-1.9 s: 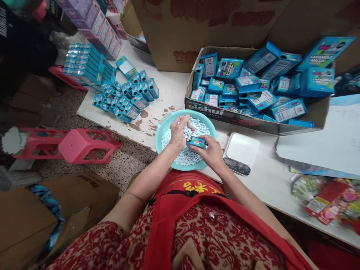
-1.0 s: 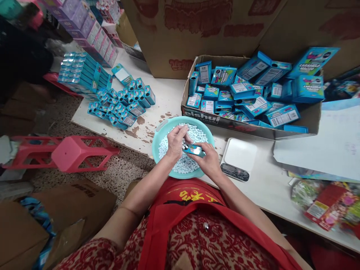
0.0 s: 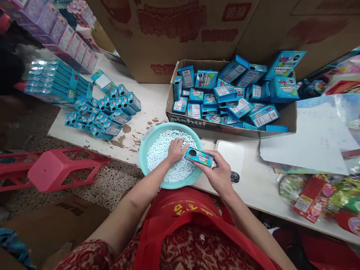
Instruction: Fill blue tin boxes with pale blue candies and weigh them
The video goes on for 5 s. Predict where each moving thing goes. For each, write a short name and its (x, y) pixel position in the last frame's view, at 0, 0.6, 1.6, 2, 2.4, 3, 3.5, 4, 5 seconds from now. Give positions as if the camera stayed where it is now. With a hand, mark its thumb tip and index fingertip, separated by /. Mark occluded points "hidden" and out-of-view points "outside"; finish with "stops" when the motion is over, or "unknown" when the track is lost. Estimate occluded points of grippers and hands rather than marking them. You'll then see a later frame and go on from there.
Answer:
blue candy box: (199, 157) (184, 159) (181, 161) (179, 160) (179, 159) (183, 162) (194, 162) (237, 156) (235, 157)
blue candy box: (264, 116) (264, 116) (264, 116) (264, 116) (264, 116) (264, 116) (264, 116) (264, 116) (232, 123)
left hand: (187, 146)/(185, 144) (168, 142)/(167, 143) (168, 136)/(169, 145) (167, 135)/(168, 142) (167, 136)/(168, 145) (172, 138)/(171, 144) (168, 139)/(169, 142) (181, 148)/(172, 146) (170, 137)/(173, 140)
right hand: (195, 161)/(201, 152) (182, 163)/(184, 156) (180, 164)/(182, 158) (178, 163)/(180, 157) (178, 163)/(180, 157) (181, 166)/(183, 159) (196, 169)/(201, 160) (242, 150)/(253, 144) (233, 126)/(240, 117)

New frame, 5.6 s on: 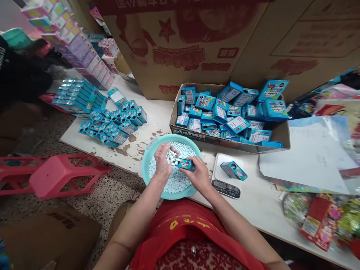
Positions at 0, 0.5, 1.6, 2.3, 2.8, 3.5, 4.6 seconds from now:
left hand: (172, 143)/(171, 148) (173, 144)/(173, 147) (179, 148)/(180, 146) (172, 154)/(172, 157) (172, 146)/(169, 146) (177, 146)/(175, 148) (181, 146)/(179, 148)
right hand: (181, 168)/(184, 160) (179, 168)/(183, 161) (188, 169)/(192, 161) (184, 166)/(188, 160) (180, 168)/(184, 162) (182, 169)/(186, 163) (186, 166)/(189, 160)

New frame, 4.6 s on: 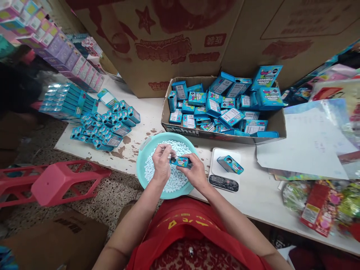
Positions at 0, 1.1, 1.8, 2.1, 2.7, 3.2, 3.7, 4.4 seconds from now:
blue candy box: (230, 164) (163, 129) (129, 134) stops
blue candy box: (180, 161) (232, 166) (231, 163) (231, 163) (231, 164) (232, 163) (201, 164) (204, 163)
left hand: (170, 145)/(170, 148) (164, 133)/(159, 126) (156, 142)/(154, 138) (186, 155)/(187, 154) (180, 160)/(176, 162) (175, 144)/(175, 150) (187, 136)/(188, 147) (184, 137)/(185, 144)
right hand: (179, 165)/(182, 158) (231, 167)/(239, 164) (255, 188)/(249, 184) (241, 180)/(245, 177) (235, 173)/(243, 169) (228, 164)/(236, 160) (199, 166)/(203, 160) (199, 167)/(205, 160)

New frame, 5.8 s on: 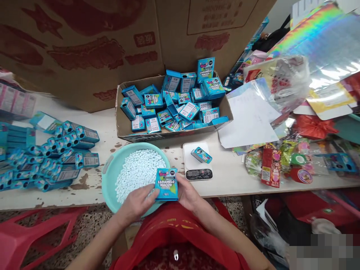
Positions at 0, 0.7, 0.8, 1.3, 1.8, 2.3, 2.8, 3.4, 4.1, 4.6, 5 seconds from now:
blue candy box: (201, 155) (203, 158) (205, 156) (79, 179) stops
blue candy box: (166, 184) (198, 202) (199, 203) (175, 186) (166, 186) (145, 190) (160, 190) (134, 192) (131, 194) (133, 191) (141, 186)
left hand: (149, 196)/(157, 191) (197, 158)/(208, 151) (201, 156)/(207, 153) (86, 179)/(76, 179) (102, 178)/(94, 171) (149, 182)/(143, 162) (149, 169)/(144, 169) (113, 174)/(117, 175) (116, 171)/(118, 174) (120, 171)/(121, 171) (122, 168)/(126, 171)
right hand: (176, 174)/(166, 175) (202, 191)/(199, 188) (204, 191)/(202, 188) (178, 184)/(183, 174) (176, 166)/(172, 164) (151, 180)/(153, 173) (166, 179)/(170, 173) (136, 192)/(140, 182) (133, 194)/(137, 183) (135, 191)/(138, 181) (141, 189)/(143, 179)

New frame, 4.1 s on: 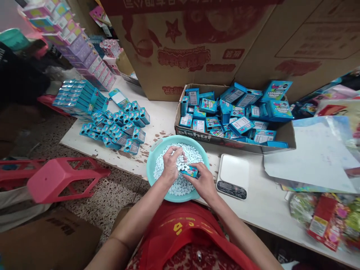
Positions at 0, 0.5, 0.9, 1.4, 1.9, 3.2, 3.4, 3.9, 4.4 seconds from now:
left hand: (182, 149)/(180, 152) (186, 150)/(183, 150) (188, 148)/(187, 152) (193, 146)/(192, 150) (186, 150)/(186, 153) (177, 150)/(177, 153) (180, 149)/(178, 150) (184, 149)/(184, 153) (186, 147)/(186, 153)
right hand: (184, 173)/(188, 166) (186, 172)/(189, 165) (190, 173)/(193, 166) (194, 172)/(196, 165) (185, 171)/(188, 164) (183, 173)/(185, 165) (184, 173)/(187, 166) (186, 172)/(189, 166) (188, 170)/(191, 164)

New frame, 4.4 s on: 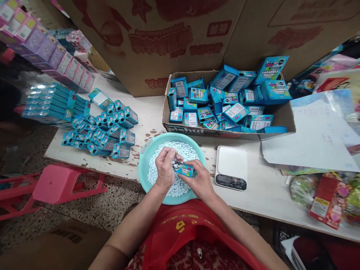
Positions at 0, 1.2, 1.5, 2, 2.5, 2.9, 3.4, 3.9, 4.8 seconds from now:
blue candy box: (183, 170) (233, 160) stops
blue candy box: (235, 113) (235, 113) (230, 125) (221, 148) (186, 166) (186, 167) (187, 167) (186, 167) (189, 165)
left hand: (174, 149)/(175, 156) (189, 162)/(187, 159) (185, 163)/(185, 162) (173, 150)/(174, 154) (170, 148)/(172, 151) (174, 149)/(173, 150) (178, 149)/(178, 152) (178, 148)/(179, 152) (180, 163)/(175, 166)
right hand: (181, 173)/(183, 165) (256, 111)/(271, 105) unknown

